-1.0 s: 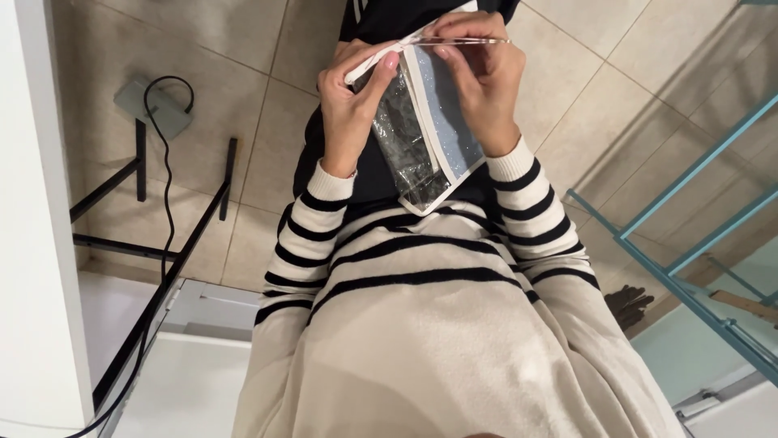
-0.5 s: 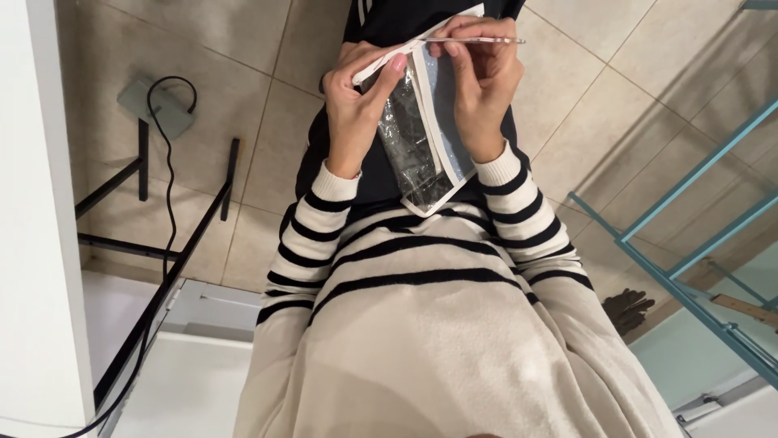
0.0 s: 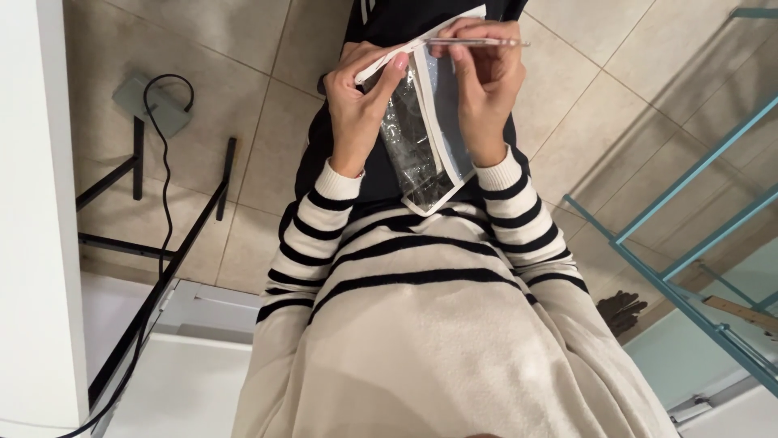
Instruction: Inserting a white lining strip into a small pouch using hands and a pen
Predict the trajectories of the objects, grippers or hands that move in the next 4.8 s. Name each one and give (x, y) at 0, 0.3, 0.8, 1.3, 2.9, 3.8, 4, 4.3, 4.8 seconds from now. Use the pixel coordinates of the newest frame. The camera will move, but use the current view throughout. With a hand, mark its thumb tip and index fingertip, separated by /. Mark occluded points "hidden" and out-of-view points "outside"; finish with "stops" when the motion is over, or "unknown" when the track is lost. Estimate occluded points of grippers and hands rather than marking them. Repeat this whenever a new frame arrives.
thin metal tweezers: (475, 43) (461, 54) (527, 31) (500, 26) (470, 46) (449, 66) (450, 61) (448, 61) (451, 41)
right hand: (453, 42)/(461, 37) (438, 51)/(444, 46) (505, 24)/(515, 24) (479, 26)/(486, 22) (443, 49)/(456, 39) (414, 65)/(427, 55) (419, 62)/(433, 55) (416, 61)/(430, 55) (424, 42)/(435, 28)

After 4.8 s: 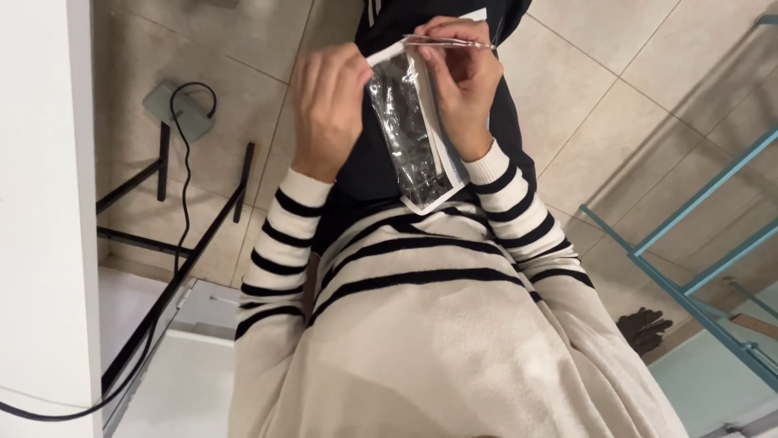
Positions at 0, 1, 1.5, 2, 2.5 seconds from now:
thin metal tweezers: (450, 43) (447, 61) (472, 59) (492, 43) (546, 76)
left hand: (365, 63)/(360, 58) (386, 67)/(396, 59) (402, 67)/(405, 49) (402, 61)/(410, 53) (371, 86)/(377, 75)
right hand: (424, 43)/(435, 30) (419, 61)/(432, 55) (448, 55)/(461, 49) (463, 39)/(474, 38) (515, 74)/(532, 71)

